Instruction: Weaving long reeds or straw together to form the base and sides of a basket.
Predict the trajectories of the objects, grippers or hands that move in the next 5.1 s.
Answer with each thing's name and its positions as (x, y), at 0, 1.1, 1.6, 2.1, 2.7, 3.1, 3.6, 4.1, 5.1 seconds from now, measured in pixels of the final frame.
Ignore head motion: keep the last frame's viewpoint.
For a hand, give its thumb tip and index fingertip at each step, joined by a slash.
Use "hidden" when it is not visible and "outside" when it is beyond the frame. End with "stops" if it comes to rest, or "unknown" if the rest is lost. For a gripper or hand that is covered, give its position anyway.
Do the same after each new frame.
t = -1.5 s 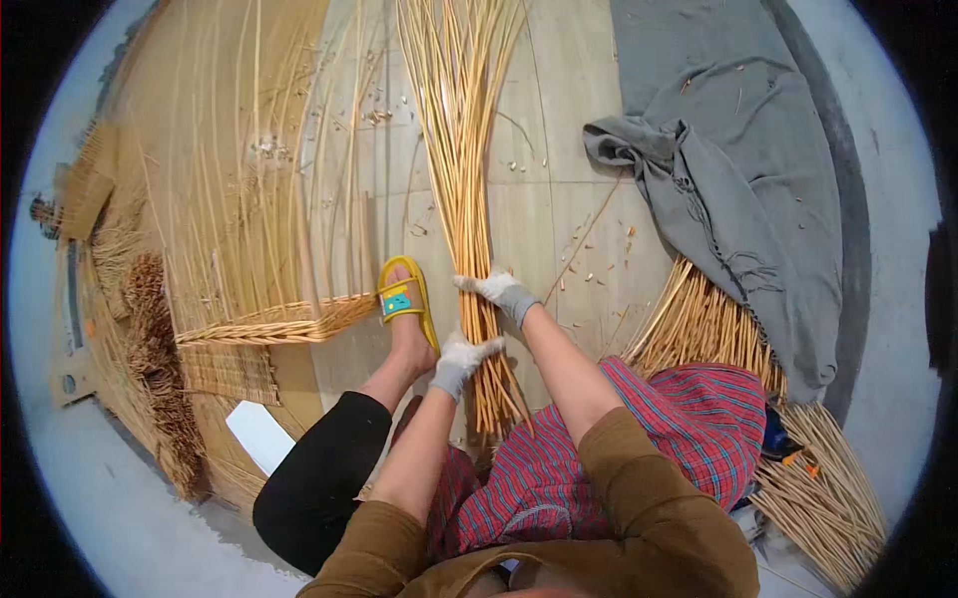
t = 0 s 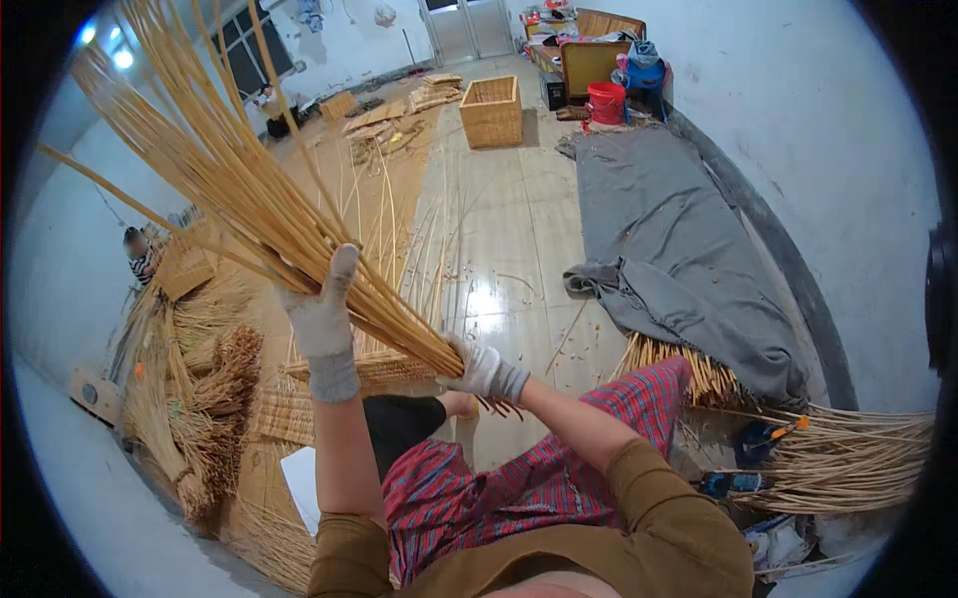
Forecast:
bundle of long reeds: (284, 247) (469, 210) (441, 218) (476, 197) (548, 146) (485, 238) (529, 475) (518, 520) (516, 488)
partly woven basket with upright stakes: (374, 366) (374, 366) (374, 366) (374, 366) (374, 366) (374, 366) (374, 366) (374, 366) (348, 369)
left hand: (346, 254)/(273, 235) (488, 294)/(430, 262) (463, 318)/(421, 285) (430, 466)/(428, 463) (244, 465)/(237, 464) (412, 496)/(404, 486) (414, 516)/(405, 487) (488, 532)/(490, 518) (480, 481)/(475, 468)
right hand: (438, 381)/(433, 341) (453, 326)/(459, 288) (425, 341)/(426, 303) (437, 337)/(441, 327) (538, 94)/(551, 94) (506, 229)/(502, 221) (487, 506)/(473, 491) (533, 440)/(517, 425) (396, 347)/(395, 347)

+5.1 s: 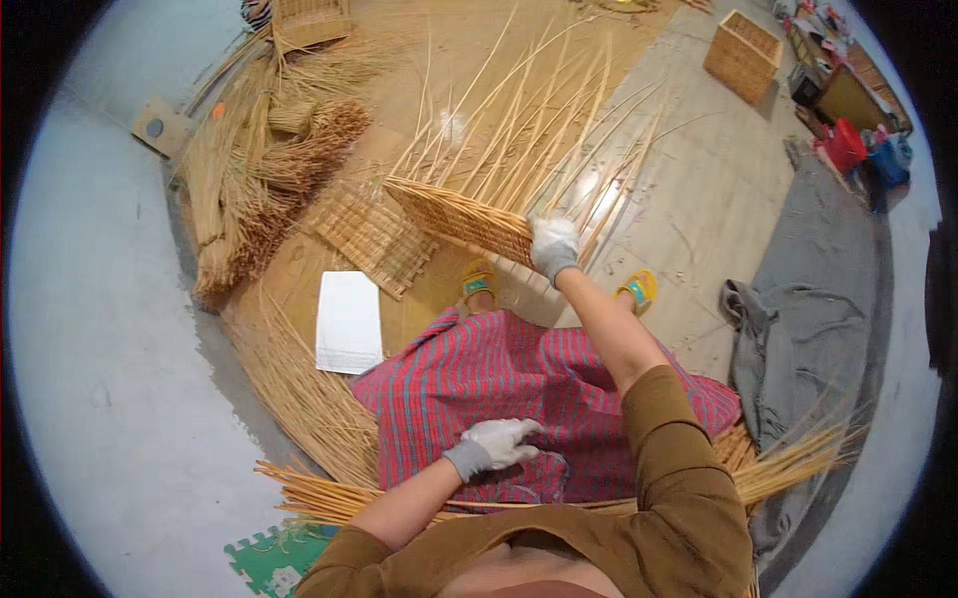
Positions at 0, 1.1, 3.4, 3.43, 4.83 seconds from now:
partly woven basket with upright stakes: (467, 221) (552, 399) (536, 404) (544, 402) (566, 402)
left hand: (535, 450)/(537, 426) (480, 411)/(499, 392) (564, 427)/(577, 406) (559, 430)/(571, 411) (652, 408)/(649, 392)
right hand: (538, 231)/(536, 228) (606, 440)/(639, 410) (599, 399)/(615, 359) (602, 431)/(616, 401) (749, 438)/(754, 430)

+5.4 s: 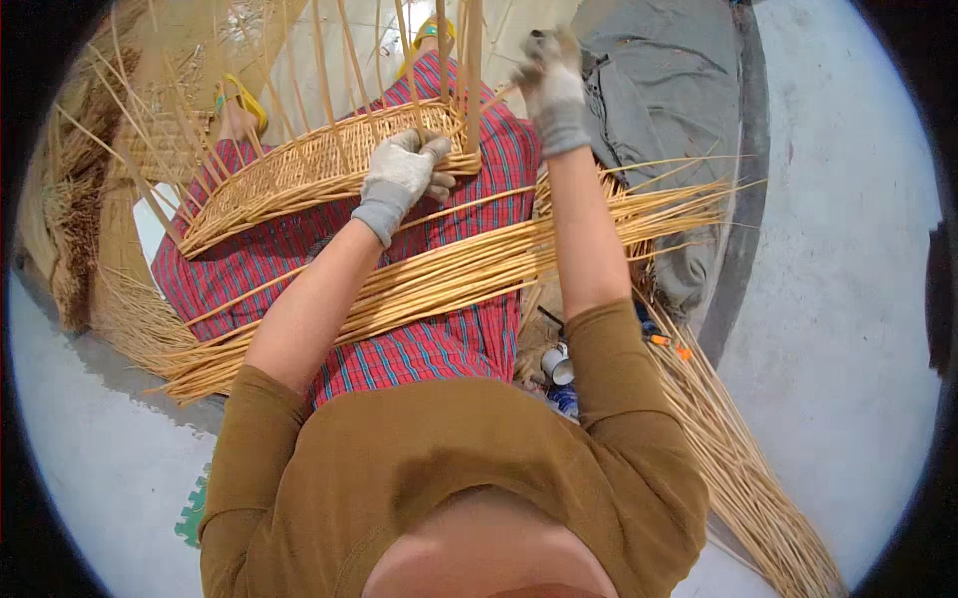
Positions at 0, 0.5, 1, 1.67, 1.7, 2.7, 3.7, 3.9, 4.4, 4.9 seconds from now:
single long reed: (516, 82) (614, 89) (334, 187) (432, 121) (432, 121) hidden hidden hidden hidden hidden
single long reed: (427, 218) (427, 218) (427, 218) (427, 218) (427, 218) (671, 177) (588, 71) (633, 74) (601, 97) (601, 97)
left hand: (445, 142)/(442, 142) (464, 176)/(466, 105) (396, 129)/(394, 110) (445, 152)/(439, 114) (427, 200)/(427, 151) (303, 111)/(363, 66) (408, 137)/(405, 142) (418, 99)/(383, 100) (337, 196)/(342, 182) (334, 220)/(340, 211)
right hand: (535, 54)/(535, 38) (623, 94)/(586, 93) (459, 98)/(467, 75) (455, 121)/(463, 105) (458, 120)/(466, 103) (502, 154)/(508, 149) (509, 117)/(516, 104) (529, 109)/(528, 103) (394, 255)/(404, 250) (388, 171)/(387, 161)

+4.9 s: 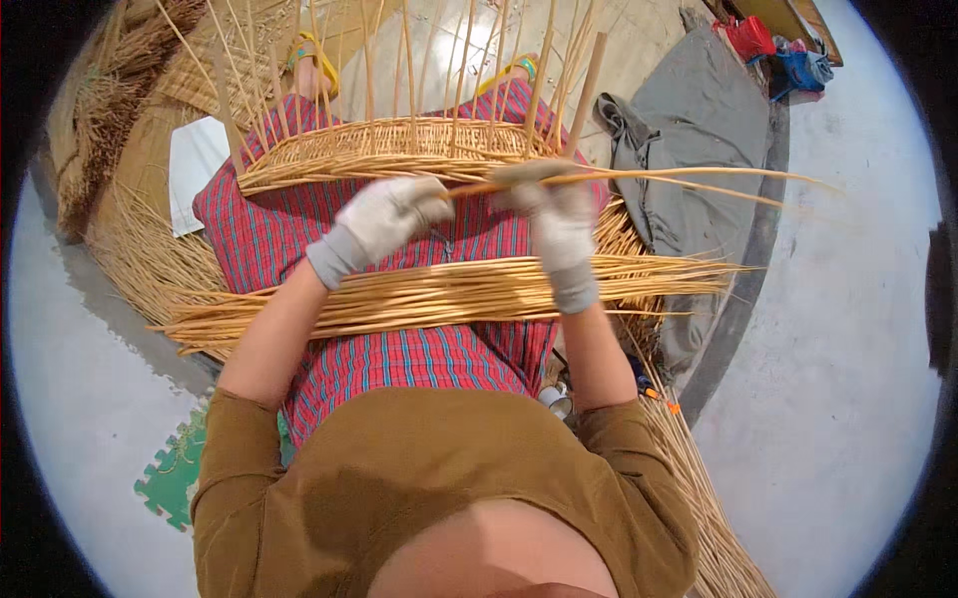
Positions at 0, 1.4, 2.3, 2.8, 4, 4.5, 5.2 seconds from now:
partly woven basket with upright stakes: (397, 152) (399, 155) (399, 154) (402, 155) (436, 147) (418, 155) (408, 147)
single long reed: (696, 187) (696, 187) (696, 187) (695, 170) (673, 162) stops
single long reed: (629, 173) (669, 245) (673, 165) (707, 147) (695, 193) stops
left hand: (430, 207)/(435, 202) (475, 166)/(458, 163) (501, 140)/(451, 141) (535, 154)/(535, 155) (426, 172)/(441, 136) (433, 196)/(444, 160) (447, 168)/(447, 133)
right hand: (518, 181)/(517, 172) (606, 221)/(609, 217) (628, 164)/(597, 165) (641, 157)/(645, 155) (513, 167)/(546, 132) (501, 204)/(537, 164) (492, 181)/(502, 132)

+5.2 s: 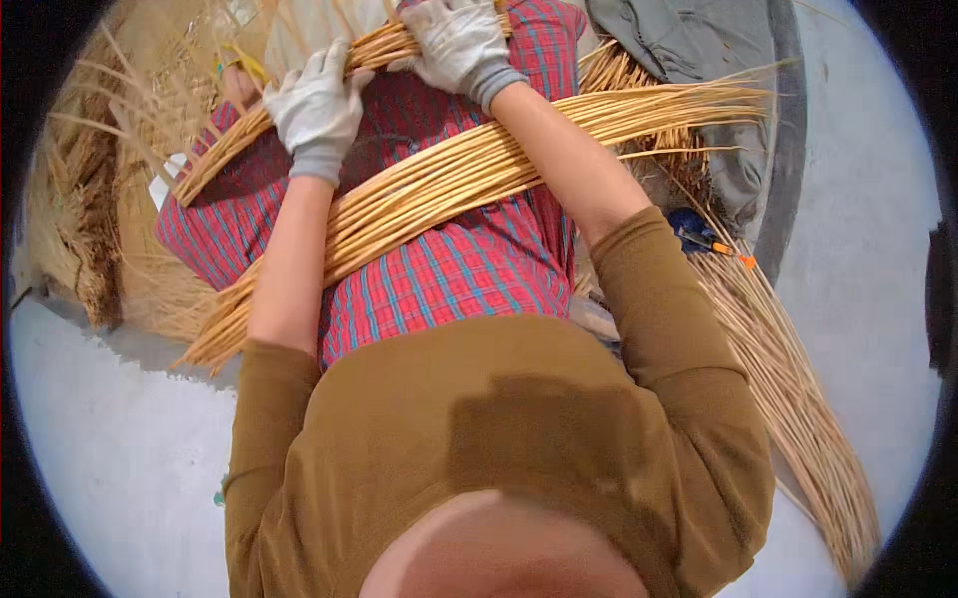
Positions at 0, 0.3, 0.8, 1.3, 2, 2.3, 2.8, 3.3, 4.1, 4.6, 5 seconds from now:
partly woven basket with upright stakes: (329, 75) (355, 68) (330, 74) (330, 84) stops
tape measure: hidden hidden hidden hidden (394, 95) (250, 94) (135, 98) (128, 127) (113, 142) (120, 134) (201, 102)
left hand: (362, 72)/(342, 40) (352, 101)/(325, 69) (327, 106)/(298, 73) (413, 184)/(412, 180) (359, 132)/(347, 123) (182, 134)/(200, 127) (106, 117)/(117, 107) (124, 121)/(134, 113) (116, 145)/(121, 135) (124, 134)/(127, 125) (196, 73)/(170, 59)
right hand: (422, 59)/(408, 8) (530, 74)/(504, 58) (513, 197)/(522, 191) (562, 213)/(572, 199) (366, 131)/(309, 105) outside outside outside outside outside (449, 142)/(396, 128)

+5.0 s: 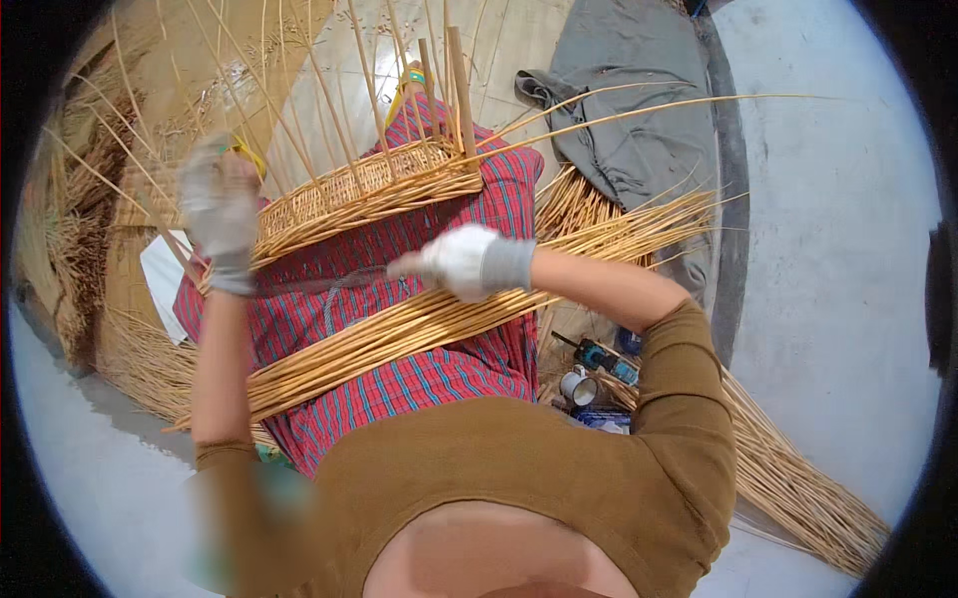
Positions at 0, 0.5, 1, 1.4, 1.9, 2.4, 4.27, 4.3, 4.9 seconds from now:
partly woven basket with upright stakes: (347, 200) (330, 210) (331, 207) (342, 206) (324, 207) (300, 216) (305, 210) (314, 202) (315, 207)
tape measure: (232, 187) (368, 231) (368, 231) (368, 231) (368, 231) (368, 231) hidden hidden hidden
single long reed: (636, 111) (549, 155) (226, 293) (387, 120) hidden hidden hidden hidden hidden
single long reed: hidden hidden hidden hidden hidden (437, 172) (351, 129) (341, 128) (558, 113)
left hand: (240, 161)/(222, 136) (452, 194)/(455, 132) (400, 189)/(391, 181) (401, 72)/(401, 80) (368, 312)/(371, 296) (287, 289)/(289, 277) (356, 192)/(360, 202) (355, 187)/(360, 198) (358, 177)/(352, 189)
right hand: (441, 276)/(399, 259) (541, 149)/(557, 139) (437, 112)/(417, 92) (435, 158)/(470, 142) (438, 147)/(473, 120) (446, 177)/(430, 172) (330, 83)/(327, 62) (316, 85)/(313, 59) (427, 179)/(414, 177)

